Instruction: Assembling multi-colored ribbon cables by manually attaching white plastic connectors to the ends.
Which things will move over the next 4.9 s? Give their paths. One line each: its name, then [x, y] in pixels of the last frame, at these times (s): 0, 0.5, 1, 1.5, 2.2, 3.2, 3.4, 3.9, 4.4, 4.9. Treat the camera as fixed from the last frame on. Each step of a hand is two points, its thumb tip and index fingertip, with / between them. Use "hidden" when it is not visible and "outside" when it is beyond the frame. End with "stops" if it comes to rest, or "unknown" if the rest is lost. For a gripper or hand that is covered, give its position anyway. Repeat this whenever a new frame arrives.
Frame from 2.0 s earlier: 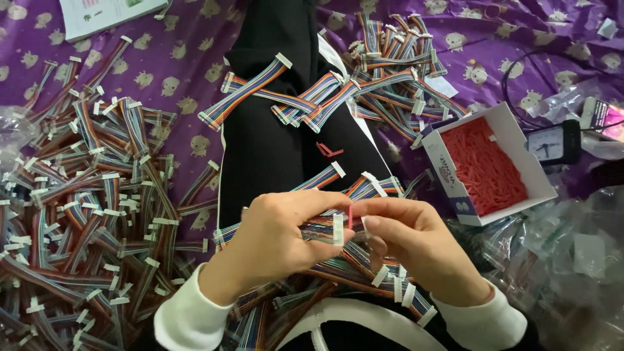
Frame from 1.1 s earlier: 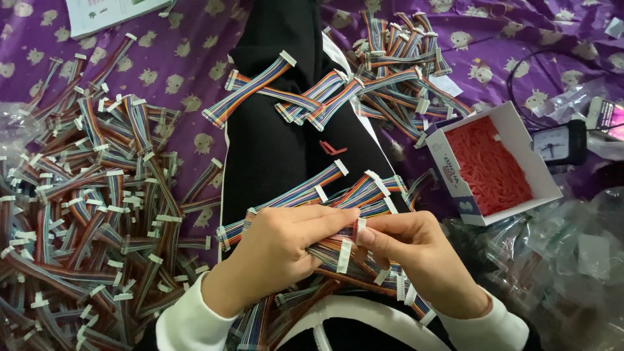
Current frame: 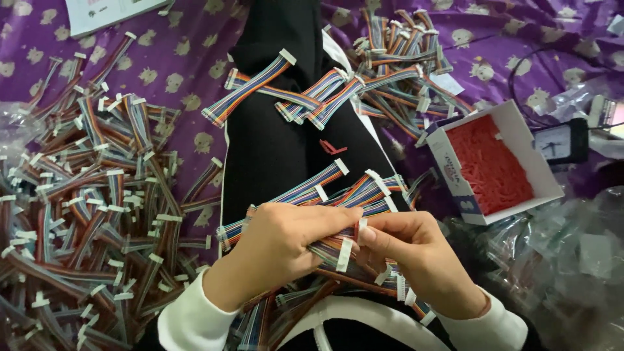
rainbow ribbon cable with white connectors: [320, 250] [312, 236] [313, 239] [313, 238] [291, 161] [302, 214] [313, 168] [278, 146] [331, 217] [321, 234]
rainbow ribbon cable with white connectors: [336, 235] [326, 232] [326, 236] [325, 236] [271, 163] [261, 136] stops
rainbow ribbon cable with white connectors: hidden hidden hidden hidden [328, 227] [322, 235] [303, 247] [324, 248] [330, 225] [326, 223]
left hand: [344, 245]/[356, 213] [335, 246]/[347, 222] [343, 252]/[354, 237] [340, 251]/[347, 243] [305, 168]/[306, 160] [311, 229]/[322, 213] [320, 171]/[324, 164] [332, 143]/[333, 141] [355, 230]/[368, 209] [338, 247]/[359, 208]
right hand: [364, 232]/[356, 249] [360, 240]/[346, 240] [361, 244]/[345, 254] [355, 249]/[345, 263] [361, 227]/[344, 230] [361, 216]/[341, 204] [362, 226]/[344, 223] [377, 222]/[363, 220] [369, 219]/[355, 207] [373, 230]/[372, 190]

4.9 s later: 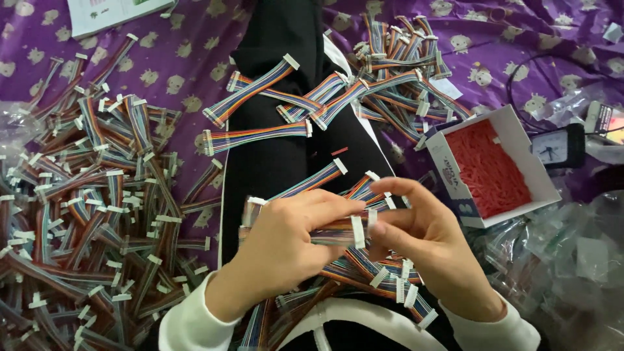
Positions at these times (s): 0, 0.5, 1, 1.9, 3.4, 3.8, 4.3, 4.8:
rainbow ribbon cable with white connectors: [322, 234] [332, 242] [326, 247] [317, 233] [327, 255] [315, 241] [315, 253] [313, 250]
rainbow ribbon cable with white connectors: [327, 223] [334, 233] [333, 237] [328, 230] [336, 244] [316, 237] [328, 244] [325, 245]
small red plastic clip: hidden hidden [363, 231] [357, 236] [361, 238] [362, 236] [355, 246] [355, 251]
left hand: [339, 247]/[360, 208] [343, 253]/[370, 215] [322, 258]/[365, 218] [345, 243]/[356, 224] [334, 257]/[358, 228] [355, 276]/[353, 217] [336, 254]/[350, 236] [344, 259]/[349, 250]
right hand: [374, 230]/[373, 190] [373, 233]/[362, 246] [371, 234]/[366, 254] [364, 237]/[346, 249] [368, 243]/[365, 260] [371, 236]/[362, 253] [364, 255]/[351, 258] [357, 252]/[346, 265]

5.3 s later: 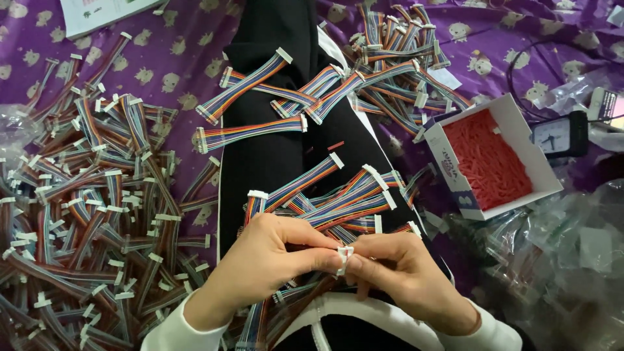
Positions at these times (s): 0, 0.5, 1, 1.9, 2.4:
rainbow ribbon cable with white connectors: [304, 251] [299, 251] [315, 274] [307, 272] [304, 257]
rainbow ribbon cable with white connectors: [317, 248] [311, 240] [325, 254] [328, 257] [314, 246]
left hand: [338, 261]/[342, 255] [347, 281]/[340, 235] [331, 276]/[344, 234] [355, 278]/[351, 241] [324, 267]/[342, 226]
right hand: [346, 262]/[338, 273] [361, 242]/[358, 268] [356, 247]/[344, 264] [355, 255]/[350, 274] [360, 245]/[350, 264]

